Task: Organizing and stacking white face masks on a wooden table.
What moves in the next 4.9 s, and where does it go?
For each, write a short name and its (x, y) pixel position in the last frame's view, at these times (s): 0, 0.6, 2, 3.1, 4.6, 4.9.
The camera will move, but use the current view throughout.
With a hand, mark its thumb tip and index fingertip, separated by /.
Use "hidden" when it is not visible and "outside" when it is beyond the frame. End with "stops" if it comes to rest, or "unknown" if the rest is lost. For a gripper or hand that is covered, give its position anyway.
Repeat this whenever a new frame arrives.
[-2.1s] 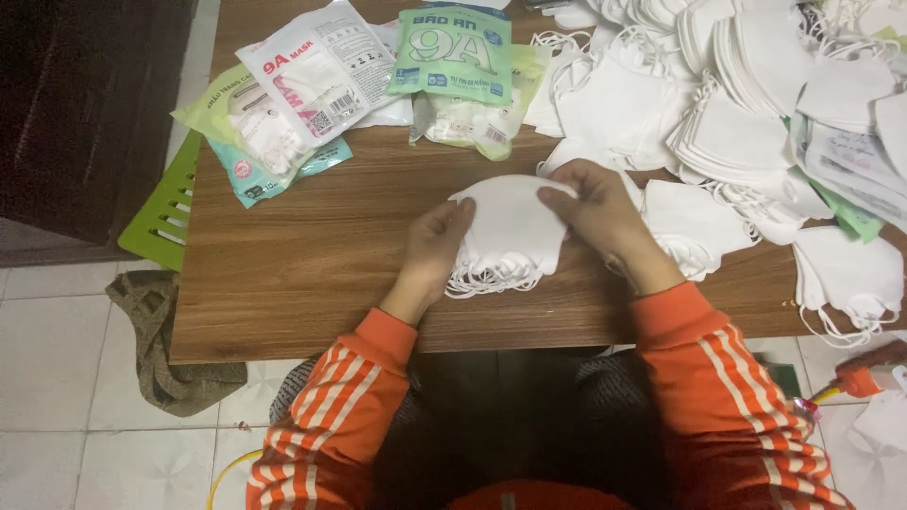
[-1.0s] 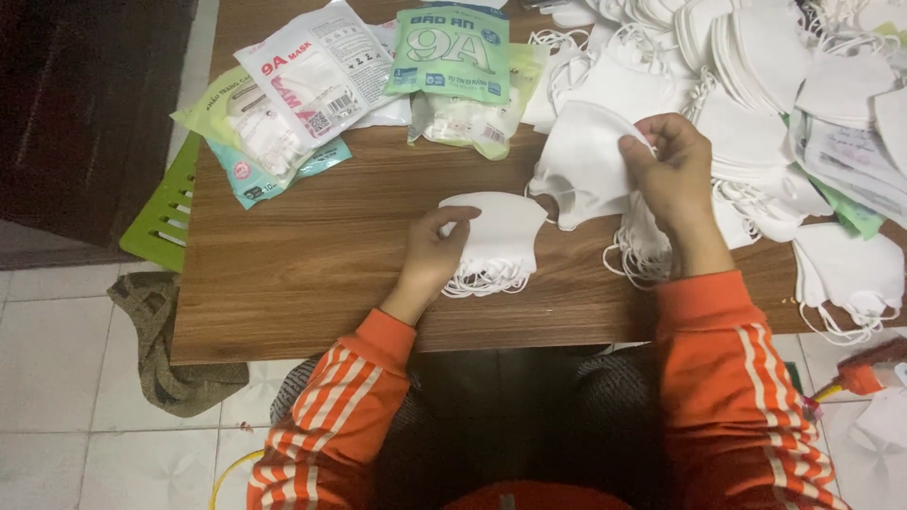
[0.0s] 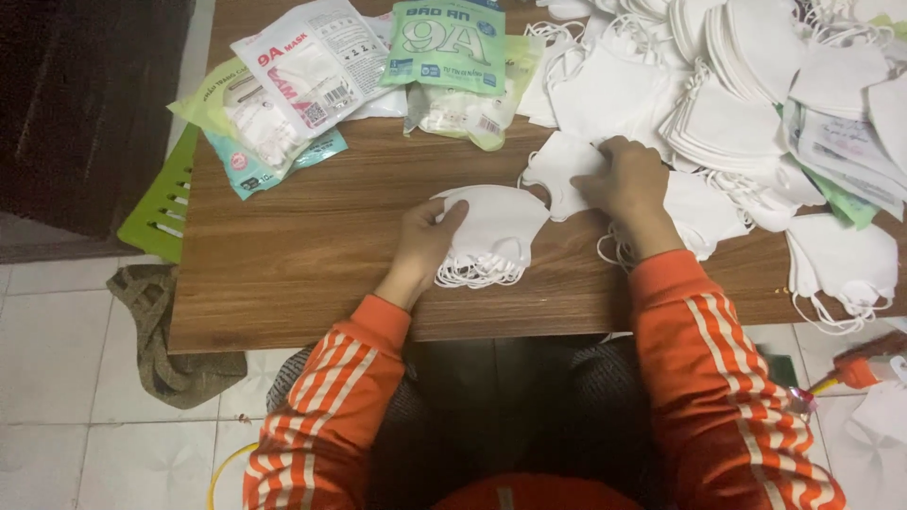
stack of white face masks: hidden hidden hidden hidden (553, 216) (531, 218)
white face mask: (570, 173) (564, 189) (503, 232) (490, 218) hidden hidden
left hand: (469, 202)/(468, 200) (456, 203)/(456, 202) (453, 199)/(463, 203) (457, 202)/(446, 193) (457, 210)/(472, 194) (450, 208)/(464, 192)
right hand: (584, 183)/(603, 152) (583, 158)/(589, 145) (519, 212)/(521, 195) (547, 175)/(547, 174) (594, 188)/(623, 137) (633, 154)/(632, 137)

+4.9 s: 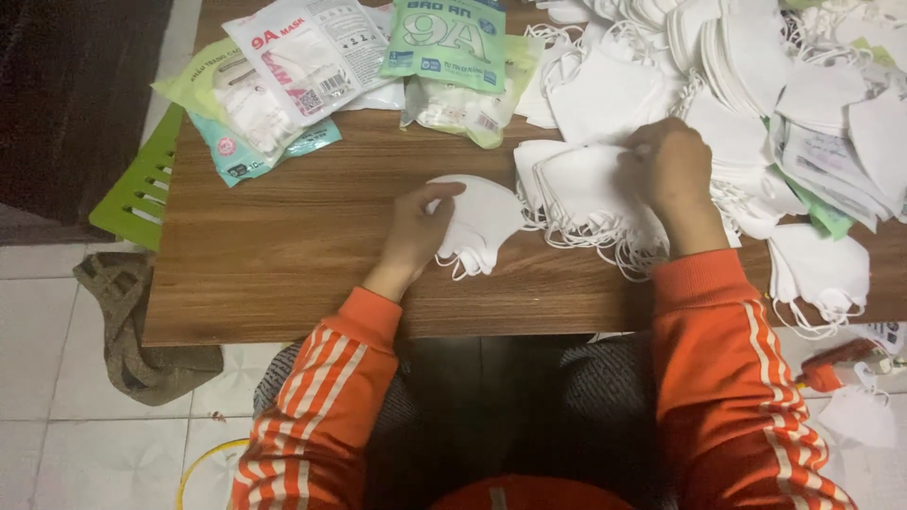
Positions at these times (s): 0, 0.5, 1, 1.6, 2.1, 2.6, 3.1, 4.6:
stack of white face masks: (476, 222) (466, 213) (476, 225) (465, 208) (471, 219) (465, 216) (476, 237) (480, 228)
white face mask: (588, 181) (542, 195) (498, 215) (468, 196) (474, 209) (468, 208) hidden hidden
white face mask: hidden hidden hidden (575, 190) (574, 189) (574, 186) (510, 227) (483, 216)
left hand: (449, 202)/(464, 187) (465, 180)/(464, 173) (459, 185)/(470, 186) (430, 174)/(439, 172) (446, 184)/(453, 181) (441, 183)/(447, 180) (462, 196)/(473, 198) (452, 191)/(460, 191)
right hand: (628, 158)/(628, 141) (593, 157)/(588, 147) (535, 182)/(531, 180) (579, 183)/(581, 159) (578, 197)/(598, 162) (595, 155)/(599, 143) (521, 198)/(521, 188) (586, 176)/(584, 166)

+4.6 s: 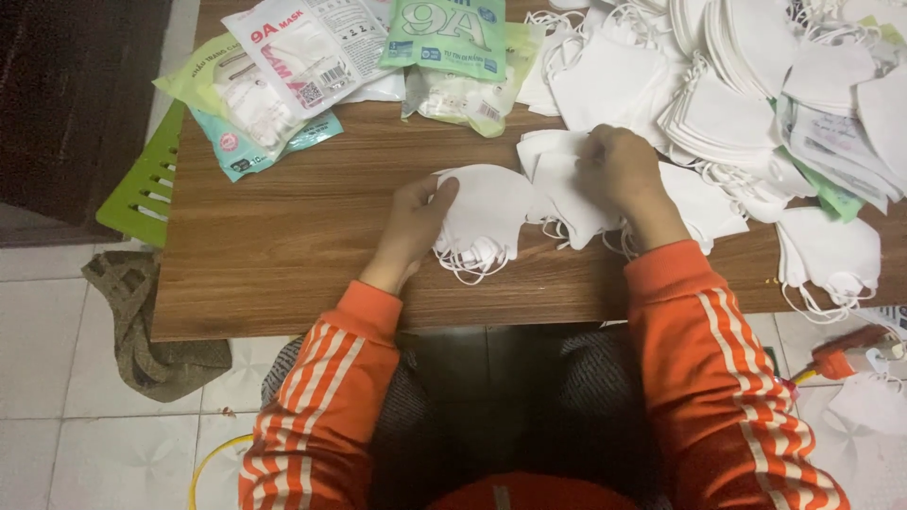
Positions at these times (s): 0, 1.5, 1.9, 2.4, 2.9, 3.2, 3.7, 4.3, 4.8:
stack of white face masks: (483, 218) (488, 218) (489, 220) (488, 218) (476, 224) (483, 233) (493, 236) (489, 219) (491, 219)
white face mask: (575, 191) (494, 208) (494, 210) (493, 209) hidden hidden hidden hidden hidden
white face mask: hidden (574, 175) (573, 175) (585, 167) (539, 205) (518, 214) (505, 223) (494, 209) (495, 209)
left hand: (455, 182)/(462, 182) (463, 181)/(470, 178) (464, 182)/(473, 177) (458, 181)/(470, 186) (467, 184)/(472, 183) (470, 186)/(481, 192) (472, 191)/(482, 200) (454, 184)/(467, 186) (462, 184)/(474, 186)
right hand: (589, 165)/(587, 154) (577, 180)/(583, 149) (573, 184)/(596, 138) (612, 130)/(612, 127) (555, 172)/(549, 161) (531, 180)/(527, 174) (519, 188)/(513, 184) (579, 176)/(590, 143) (580, 175)/(581, 157)

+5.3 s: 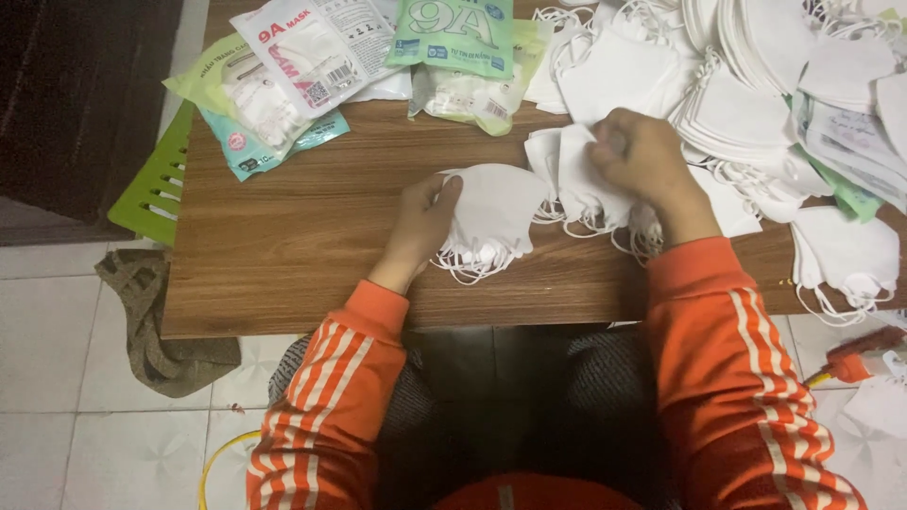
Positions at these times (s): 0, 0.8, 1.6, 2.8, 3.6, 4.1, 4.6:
stack of white face masks: (492, 215) (486, 235) (492, 217) (481, 228) (498, 220) (490, 209) (485, 203)
white face mask: (591, 173) (522, 221) (496, 205) hidden hidden hidden hidden
white face mask: hidden hidden (575, 170) (538, 213) (505, 207) (496, 196) (489, 189)
left hand: (463, 180)/(476, 181) (477, 182)/(482, 188) (474, 185)/(478, 184) (479, 184)/(485, 175) (476, 182)/(484, 168) (471, 198)/(489, 177) (465, 189)/(478, 169)
right hand: (596, 152)/(600, 146) (517, 202)/(517, 176) (591, 172)/(585, 142) (532, 194)/(536, 177) (506, 207)/(512, 170) (569, 148)/(575, 134) (575, 176)/(596, 134)

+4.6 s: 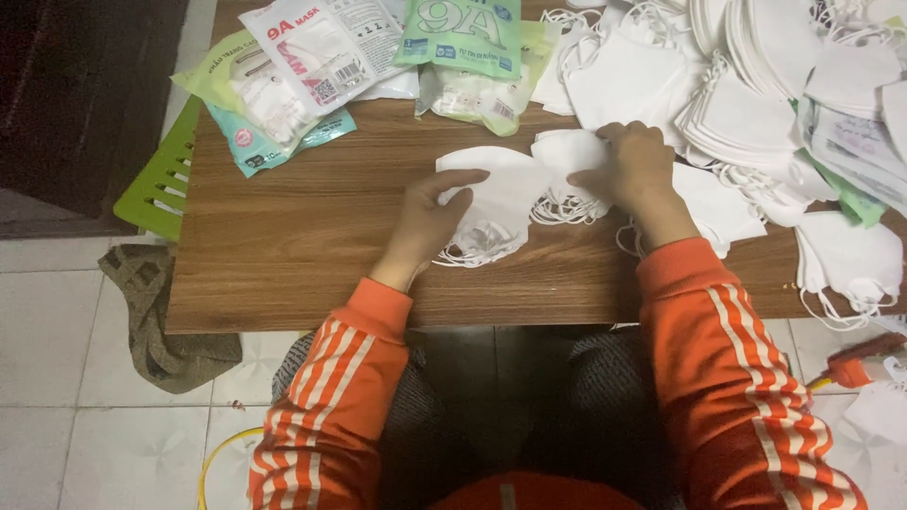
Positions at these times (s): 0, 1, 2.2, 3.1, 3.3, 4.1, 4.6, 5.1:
white face mask: hidden (585, 157) (572, 166) (530, 184) (516, 188) (485, 190) hidden hidden
white face mask: hidden hidden hidden hidden (586, 154) (542, 148) (515, 194) (502, 197)
left hand: (469, 188)/(483, 168) (477, 170)/(481, 171) (470, 174)/(473, 173) (478, 169)/(488, 171) (477, 166)/(496, 176) (462, 163)/(481, 172) (475, 166)/(488, 176) (489, 179)/(490, 180)
right hand: (579, 177)/(600, 135) (495, 195)/(508, 170) (580, 177)/(602, 147) (530, 185)/(534, 161) (518, 194)/(525, 174) (573, 132)/(582, 121) (535, 171)/(541, 164) (513, 190)/(514, 148)

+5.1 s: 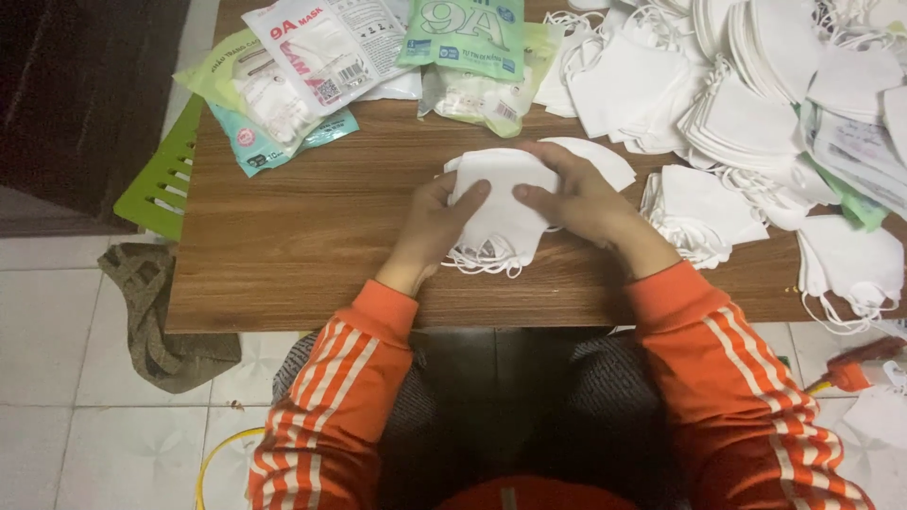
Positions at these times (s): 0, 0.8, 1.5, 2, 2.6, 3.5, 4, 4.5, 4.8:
stack of white face masks: (499, 213) (481, 197) (489, 213) (498, 216) (491, 200) (492, 200) (490, 200) (483, 198) (487, 208)
white face mask: (505, 198) (485, 181) hidden hidden hidden hidden hidden hidden hidden
white face mask: (592, 160) (574, 167) (526, 192) (512, 202) (495, 187) (496, 187) (495, 187) (486, 185) hidden
white face mask: hidden hidden hidden (580, 160) (580, 160) (573, 166) (570, 167) (559, 167) (509, 196)
left hand: (492, 180)/(493, 180) (464, 169)/(464, 162) (479, 173)/(485, 173) (491, 177)/(495, 178) (468, 167)/(472, 164) (472, 168)/(475, 165) (469, 168)/(472, 166) (463, 173)/(469, 175) (472, 174)/(482, 176)
right hand: (515, 191)/(516, 148) (588, 174)/(606, 140) (544, 182)/(549, 172) (522, 190)/(527, 181) (585, 180)/(603, 144) (580, 181)/(603, 147) (589, 176)/(591, 168) (585, 179)/(575, 170) (537, 198)/(530, 193)

